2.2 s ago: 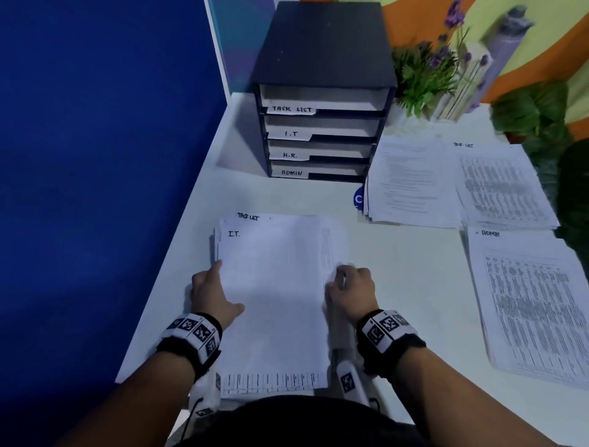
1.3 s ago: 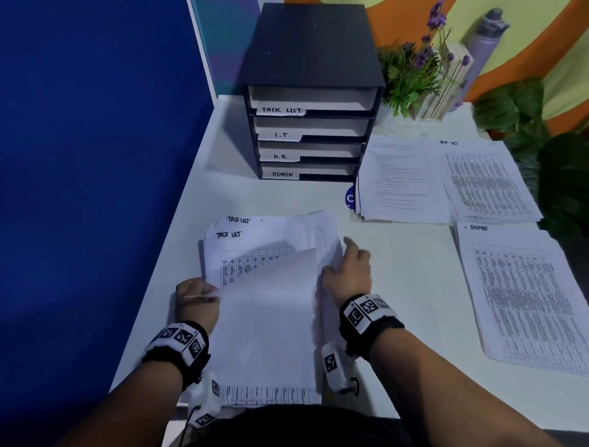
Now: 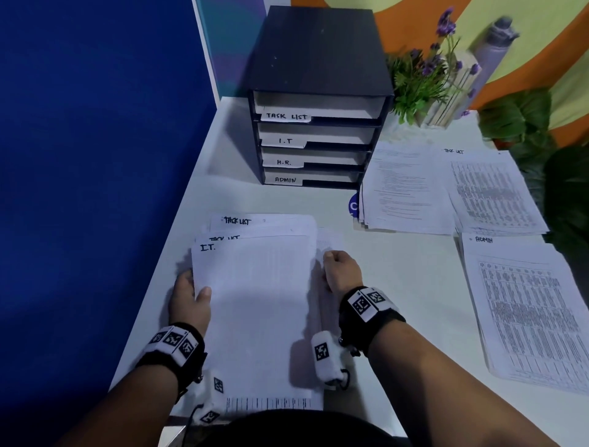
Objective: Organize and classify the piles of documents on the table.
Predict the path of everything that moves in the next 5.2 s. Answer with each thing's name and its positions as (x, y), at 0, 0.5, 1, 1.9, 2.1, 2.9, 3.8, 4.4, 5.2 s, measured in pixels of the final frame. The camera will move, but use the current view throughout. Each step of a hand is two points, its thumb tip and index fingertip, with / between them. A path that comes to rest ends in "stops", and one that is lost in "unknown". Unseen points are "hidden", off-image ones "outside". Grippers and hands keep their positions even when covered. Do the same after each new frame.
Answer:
blank sheet marked I.T.: (259, 318) (255, 319) (250, 311) (213, 282) stops
task list sheets: hidden hidden (336, 215) (356, 272) (355, 282) (373, 291) (486, 258) (513, 199) (502, 193)
title page marked I.T.: hidden hidden hidden (284, 259) (291, 264) (314, 255) (416, 217) (427, 192) (415, 184)
left hand: (205, 291)/(202, 270) (200, 290)/(202, 291) (198, 288)/(181, 266) (276, 265)/(280, 257) (296, 262)/(297, 255) (322, 263)/(322, 257) (374, 216)/(381, 218) (387, 192)/(391, 181) (414, 233)/(411, 208)
right hand: (326, 253)/(323, 265) (326, 248)/(326, 252) (375, 215)/(381, 224) (413, 267)/(418, 269) (416, 267)/(418, 262) (434, 276)/(430, 284) (467, 241)/(473, 227) (556, 232)/(572, 217) (497, 237)/(487, 235)

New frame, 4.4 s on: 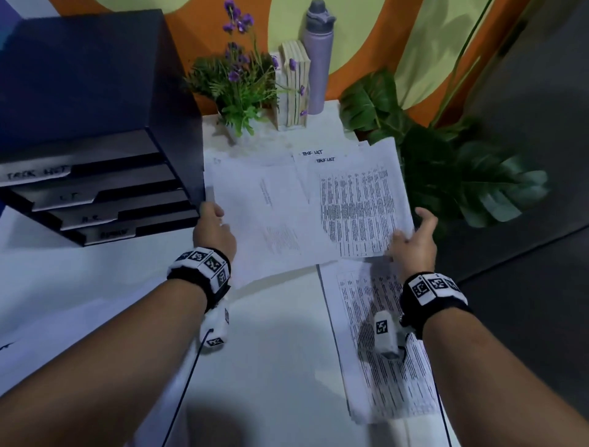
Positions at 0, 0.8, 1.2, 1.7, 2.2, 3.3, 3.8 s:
blank sheet marked I.T.: (55, 355) (55, 355) (55, 355) (55, 355) (113, 398) (173, 374) (159, 353)
task list sheets: (359, 203) (351, 199) (345, 194) stops
title page marked I.T.: (269, 217) (261, 207) (257, 203) (249, 210) stops
left hand: (218, 229)/(222, 214) (270, 263)/(266, 233) (264, 258)/(260, 228) (119, 345)/(117, 310) outside (43, 399)/(46, 393) (41, 394)/(39, 372)
right hand: (402, 232)/(413, 214) (355, 247)/(348, 245) (346, 254)/(339, 242) (255, 305)/(245, 294) (135, 416)/(155, 400) (212, 373)/(222, 382) (217, 356)/(219, 360)

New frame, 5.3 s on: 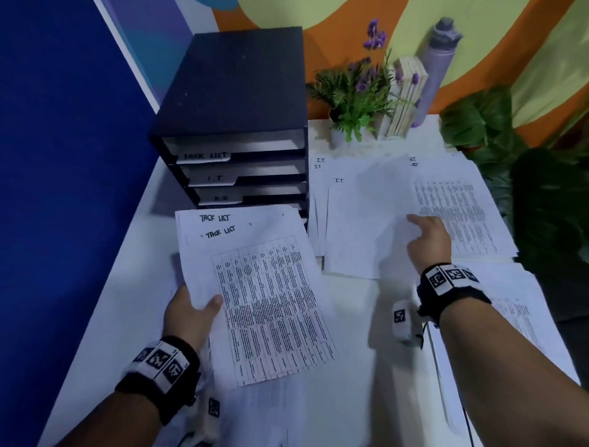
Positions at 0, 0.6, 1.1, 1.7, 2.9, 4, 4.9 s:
blank sheet marked I.T.: (370, 226) (348, 204) (348, 204) (348, 204) hidden hidden hidden
bunch of task list sheets: (262, 295) (287, 300) (322, 299) (323, 304) (460, 214) (446, 209) (446, 209)
blank sheet marked I.T.: hidden hidden (240, 266) (251, 263) (361, 203) (349, 207) (349, 207)
bunch of printed I.T. sheets: hidden (202, 313) (202, 313) (202, 313) (202, 313) (252, 342) (275, 338)
left hand: (218, 293)/(207, 282) (239, 286)/(236, 279) (244, 277)/(248, 279) (253, 270)/(260, 270) (356, 252)/(365, 229) (203, 342)/(188, 313) (206, 342)/(202, 335)
right hand: (427, 246)/(412, 218) (333, 268)/(339, 274) (373, 281)/(370, 280) (380, 286)/(381, 266) (515, 258)/(513, 255) (287, 334)/(303, 316) (299, 358)/(306, 357)

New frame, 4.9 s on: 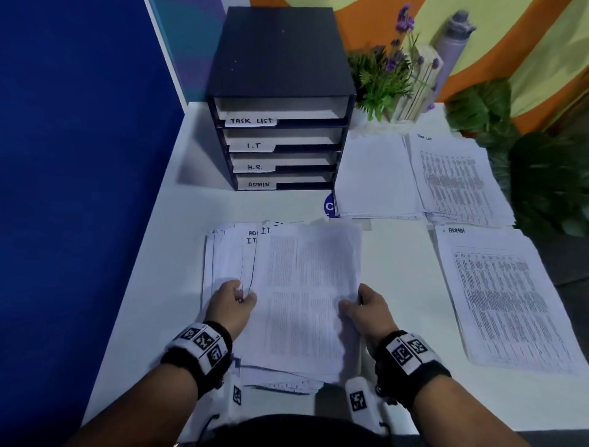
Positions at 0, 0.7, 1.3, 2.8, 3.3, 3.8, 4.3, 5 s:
bunch of printed I.T. sheets: (302, 300) (320, 294) (296, 245) (398, 166) stops
bunch of admin sheets: hidden hidden hidden (274, 309) (284, 308) (323, 306) (306, 316) (316, 319)
left hand: (253, 293)/(246, 289) (242, 286)/(240, 267) (260, 244)/(250, 223) (244, 285)/(218, 260) (240, 301)/(238, 286) (249, 301)/(240, 287) (236, 314)/(252, 304) (266, 299)/(255, 316)
right hand: (340, 304)/(345, 305) (370, 297)/(363, 287) (351, 264)/(359, 247) (373, 223)/(372, 223) (321, 298)/(335, 298) (368, 308)/(368, 307) (351, 317)/(351, 318) (359, 315)/(361, 313)

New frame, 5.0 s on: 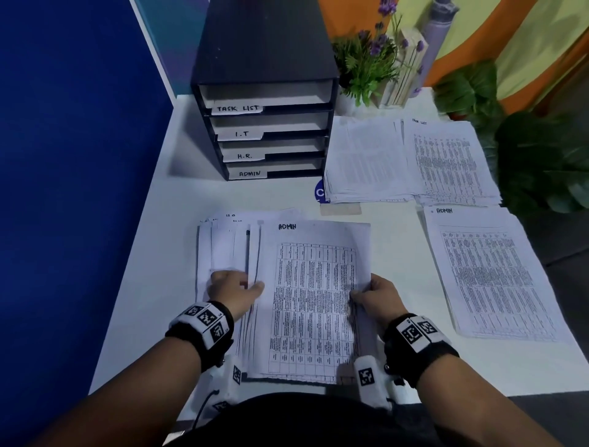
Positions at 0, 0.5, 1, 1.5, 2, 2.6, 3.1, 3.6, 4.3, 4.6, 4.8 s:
bunch of admin sheets: (308, 300) (325, 213) (408, 225) (487, 273) hidden hidden hidden hidden hidden hidden hidden
thick stack of admin documents: (492, 272) (492, 272) (492, 272) (492, 272) (514, 239) (520, 216) (496, 271) stops
bunch of admin sheets: hidden (293, 271) (293, 271) (293, 271) (293, 271) (293, 271) (293, 271) (293, 271) (285, 299) (297, 298) (298, 300)
left hand: (259, 283)/(249, 299) (275, 208)/(263, 199) (372, 242)/(371, 222) (455, 271)/(435, 252) (463, 239)/(440, 217) (453, 224)/(452, 209) (448, 276)/(440, 258) (323, 239)/(319, 219) (234, 299)/(224, 287) (239, 286)/(234, 278) (239, 290)/(234, 276)
right hand: (350, 295)/(352, 292) (371, 237)/(391, 213) (467, 242)/(467, 226) (544, 281)/(549, 277) (560, 259)/(568, 247) (530, 259)/(553, 239) (535, 285)/(542, 254) (445, 258)/(446, 248) (330, 292)/(333, 292) (341, 298)/(339, 292) (342, 302)/(339, 291)

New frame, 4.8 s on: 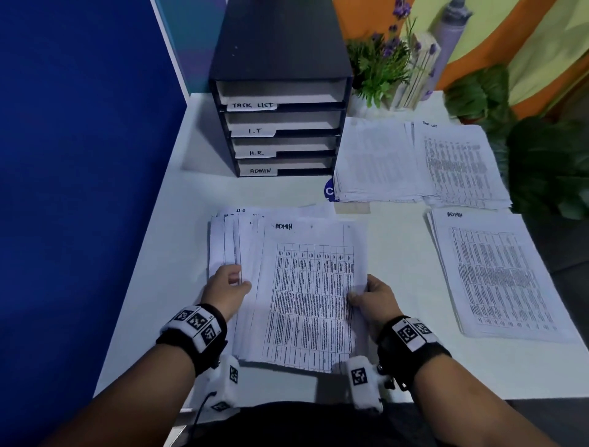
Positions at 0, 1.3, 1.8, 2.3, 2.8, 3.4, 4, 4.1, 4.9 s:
bunch of admin sheets: (306, 295) (320, 280) (435, 249) (485, 273) (502, 271) stops
printed sheet marked H.R.: hidden (255, 251) (369, 249) (428, 260) (431, 249) (403, 250) stops
bunch of H.R. sheets: hidden hidden (256, 273) (256, 273) (256, 273) (280, 284) (309, 271) (308, 271) (310, 278)
left hand: (248, 283)/(243, 269) (266, 258)/(257, 246) (318, 240)/(318, 223) (359, 254)/(355, 231) (349, 241)/(339, 206) (233, 275)/(224, 268) (227, 275)/(202, 254) (234, 263)/(216, 248) (242, 268)/(235, 262)
right hand: (350, 299)/(347, 288) (357, 279)/(365, 282) (489, 244)/(494, 230) (496, 267)/(497, 242) (435, 255)/(430, 240) (332, 284)/(330, 268) (345, 268)/(348, 266) (349, 270)/(349, 263) (358, 278)/(356, 266)

